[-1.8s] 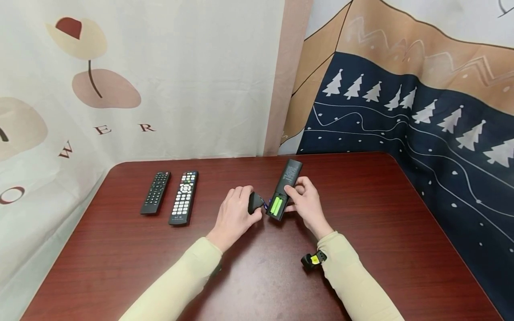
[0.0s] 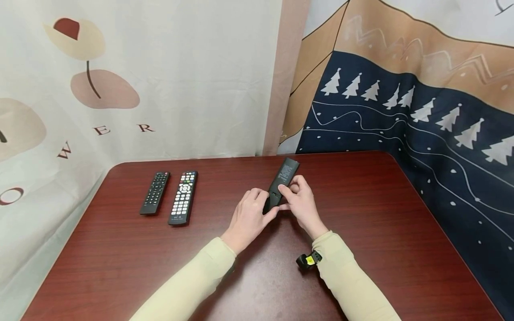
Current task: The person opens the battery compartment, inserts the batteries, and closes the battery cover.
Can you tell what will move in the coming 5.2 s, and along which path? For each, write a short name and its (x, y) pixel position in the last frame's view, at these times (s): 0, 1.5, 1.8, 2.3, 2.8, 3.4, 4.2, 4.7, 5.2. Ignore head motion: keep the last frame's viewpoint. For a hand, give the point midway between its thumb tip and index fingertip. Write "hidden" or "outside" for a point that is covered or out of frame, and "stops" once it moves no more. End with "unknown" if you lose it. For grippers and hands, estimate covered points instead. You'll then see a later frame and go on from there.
long black remote control: (282, 185) (287, 184) (286, 184) (288, 183) (288, 181) (287, 182) (288, 183) (290, 185) (294, 185)
left hand: (266, 205) (270, 203) (271, 204) (273, 202) (274, 201) (276, 203) (273, 204) (265, 204) (253, 203)
right hand: (275, 185) (282, 183) (282, 184) (284, 181) (283, 179) (285, 179) (284, 180) (286, 181) (289, 181)

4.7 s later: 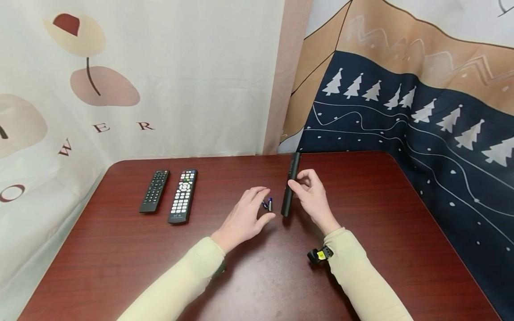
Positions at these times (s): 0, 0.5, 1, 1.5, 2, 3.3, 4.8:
long black remote control: (290, 185) (294, 184) (299, 186) (303, 187) (306, 190) (311, 194) (315, 194)
left hand: (265, 203) (253, 202) (240, 200) (225, 198) (209, 193) (168, 188) (150, 190)
right hand: (286, 180) (289, 181) (294, 181) (298, 182) (302, 185) (306, 190) (309, 190)

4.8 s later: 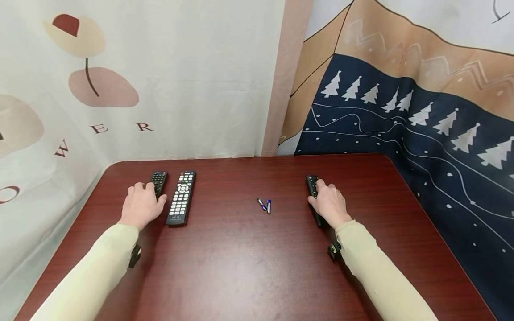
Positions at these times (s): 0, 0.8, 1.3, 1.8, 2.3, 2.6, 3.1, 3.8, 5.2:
short black remote control: (158, 183) (156, 182) (155, 183) (154, 183) (153, 180) (155, 176) (160, 174) (170, 176) (202, 179)
left hand: (148, 191) (147, 191) (146, 190) (143, 190) (144, 185) (147, 181) (152, 176) (161, 173) (189, 173)
right hand: (307, 191) (309, 186) (309, 187) (310, 186) (308, 187) (306, 187) (303, 188) (294, 191) (280, 194)

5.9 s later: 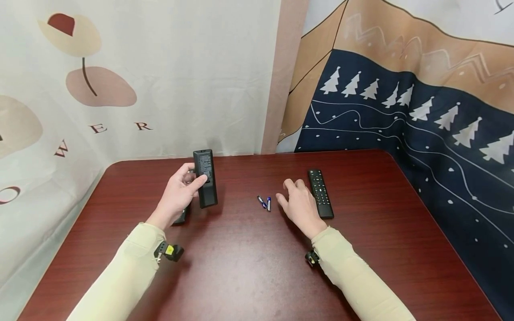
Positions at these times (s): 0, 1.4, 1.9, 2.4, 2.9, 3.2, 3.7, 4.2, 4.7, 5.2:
short black remote control: (206, 178) (225, 181) (229, 183) (231, 183) (233, 183) stops
small black battery cover: (208, 194) (231, 197) (235, 197) (238, 195) (240, 194) (241, 194) (242, 193) (246, 190) (257, 189) (265, 188)
left hand: (196, 173) (213, 175) (219, 176) (222, 177) (224, 177) stops
right hand: (274, 192) (242, 194) (231, 194) (227, 192) (228, 192) (229, 194) (231, 193) (237, 189) (245, 188) (254, 187)

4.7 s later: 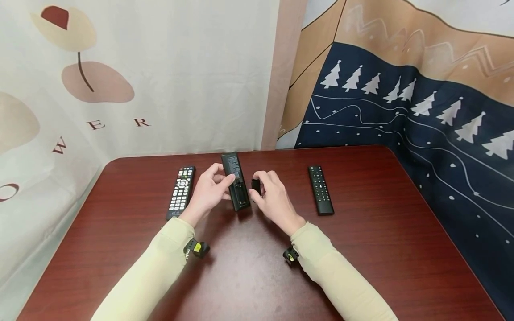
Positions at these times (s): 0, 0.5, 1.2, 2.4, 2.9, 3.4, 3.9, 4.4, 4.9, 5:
small black battery cover: (256, 185) (264, 185) (275, 185) (285, 188) (286, 190) (288, 192) (288, 193) hidden hidden hidden
right hand: (245, 185) (253, 184) (264, 184) (274, 187) (278, 190) (280, 193) (280, 193) (279, 192) (272, 191) (271, 192)

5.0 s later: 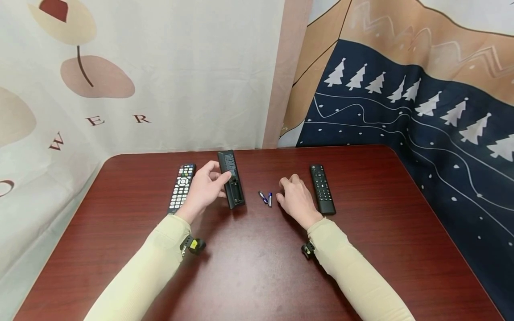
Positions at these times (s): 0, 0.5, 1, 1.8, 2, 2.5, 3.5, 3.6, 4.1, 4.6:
blue and silver battery: (271, 199) (271, 199) (271, 196) (270, 197) (270, 197) (272, 197) (269, 190) (268, 189) (263, 189) (259, 189)
right hand: (273, 191) (267, 193) (262, 196) (260, 199) (261, 199) (264, 199) (261, 192) (260, 192) (256, 192) (252, 190)

